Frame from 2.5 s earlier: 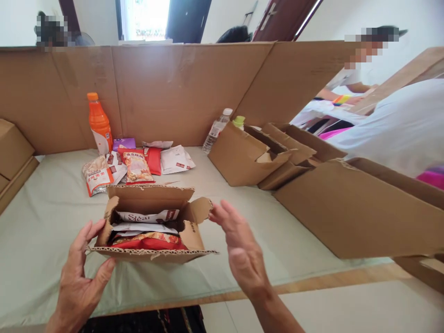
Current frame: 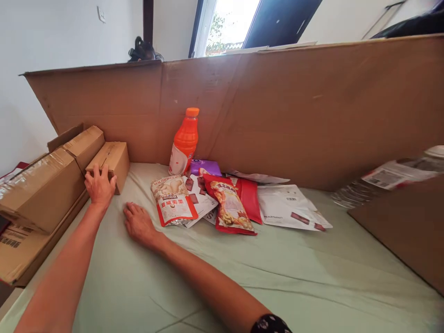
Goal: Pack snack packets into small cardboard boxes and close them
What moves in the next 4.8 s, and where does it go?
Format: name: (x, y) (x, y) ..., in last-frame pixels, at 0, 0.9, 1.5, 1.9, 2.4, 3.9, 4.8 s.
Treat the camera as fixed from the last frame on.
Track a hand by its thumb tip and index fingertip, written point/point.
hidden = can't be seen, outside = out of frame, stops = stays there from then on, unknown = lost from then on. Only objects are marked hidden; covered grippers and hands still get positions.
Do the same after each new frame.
taped cardboard box: (406, 227) (406, 227) (363, 238) (263, 326) outside outside outside
beige and red nut pouch: (173, 200) (173, 200) (173, 200) (173, 200) (173, 200) (194, 174) hidden
left hand: (114, 177)/(108, 167) (187, 225)/(174, 204) (200, 244)/(173, 214) outside unknown
right hand: (126, 220)/(122, 207) (237, 211)/(232, 204) outside unknown

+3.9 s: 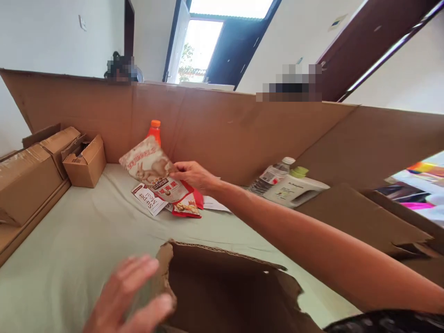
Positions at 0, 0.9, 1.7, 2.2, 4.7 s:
taped cardboard box: (232, 291) (232, 291) (232, 291) (244, 314) hidden
beige and red nut pouch: (154, 171) (270, 243) (328, 310) (244, 303) hidden
white Super Meal packet: (148, 197) (148, 197) (148, 197) (148, 197) (174, 194)

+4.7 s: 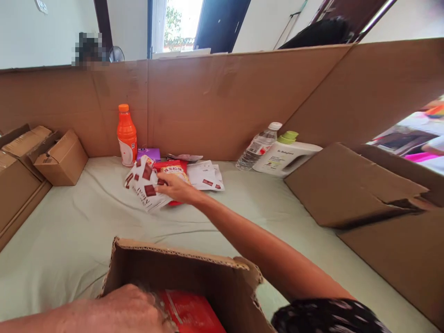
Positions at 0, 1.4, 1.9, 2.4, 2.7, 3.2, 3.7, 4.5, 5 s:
taped cardboard box: hidden (189, 286) (186, 282) (184, 304) (182, 305) (177, 286) (181, 294) (174, 265) (177, 276)
beige and red nut pouch: hidden hidden (192, 317) (193, 314) (187, 311) (168, 309) (168, 309) hidden hidden
white Super Meal packet: (144, 183) (175, 292) (172, 285) (182, 294) (168, 290) (166, 291) (166, 291) hidden hidden
white Super Meal packet: hidden (141, 180) (149, 181) (214, 258) (154, 271) (169, 265) (169, 265) (169, 265) hidden
right hand: (157, 186)/(154, 186) (151, 178)/(150, 179) (148, 178)/(149, 175) (240, 263)/(241, 271) (195, 283)/(177, 276) outside/(275, 303) outside/(221, 304) (253, 275)/(240, 250) outside/(215, 271)

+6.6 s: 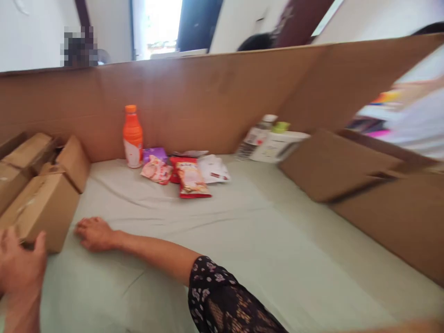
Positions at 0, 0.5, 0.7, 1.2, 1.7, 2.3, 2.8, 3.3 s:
cardboard box with torn flaps: (395, 222) (395, 222) (420, 219) (225, 226) (203, 248) (202, 261) (201, 258) (199, 255)
red peanut snack bag: (191, 177) (191, 177) (191, 177) (191, 177) (191, 177) (191, 177) (215, 182) hidden
right hand: (82, 245)/(75, 237) (290, 184)/(280, 176) outside (336, 258)/(318, 259) (286, 268)/(275, 263) (209, 178)/(210, 176) (213, 173)/(214, 176) unknown

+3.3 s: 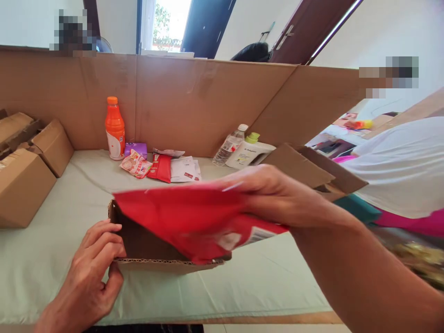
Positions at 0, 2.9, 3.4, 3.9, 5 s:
cardboard box with torn flaps: (163, 245) hidden hidden (158, 244) (162, 235)
small pink snack packet: (136, 165) (139, 193) (150, 195) hidden (140, 235)

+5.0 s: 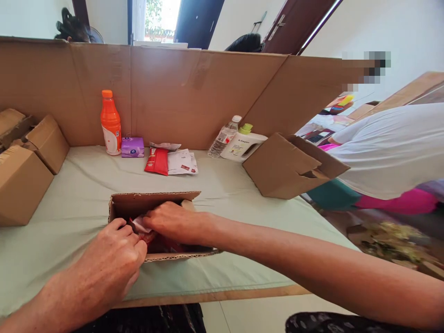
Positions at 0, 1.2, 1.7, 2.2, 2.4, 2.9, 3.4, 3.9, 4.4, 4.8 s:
cardboard box with torn flaps: (161, 227) hidden hidden hidden (165, 218) (162, 231) (161, 235) (117, 222) (71, 162) (66, 145)
small pink snack packet: (141, 225) (155, 220) (155, 220) (155, 220) (155, 220) (155, 220) hidden hidden hidden hidden
white Super Meal packet: (165, 146) (165, 144) (172, 139) (161, 156) stops
right hand: (154, 226)/(153, 231) (167, 144)/(172, 150) (178, 138)/(180, 145) (213, 200)/(202, 197) (228, 261)/(205, 231) (188, 224)/(185, 194) (200, 253)/(194, 223) (156, 205)/(147, 191) (87, 159)/(88, 151) (77, 161)/(76, 160)

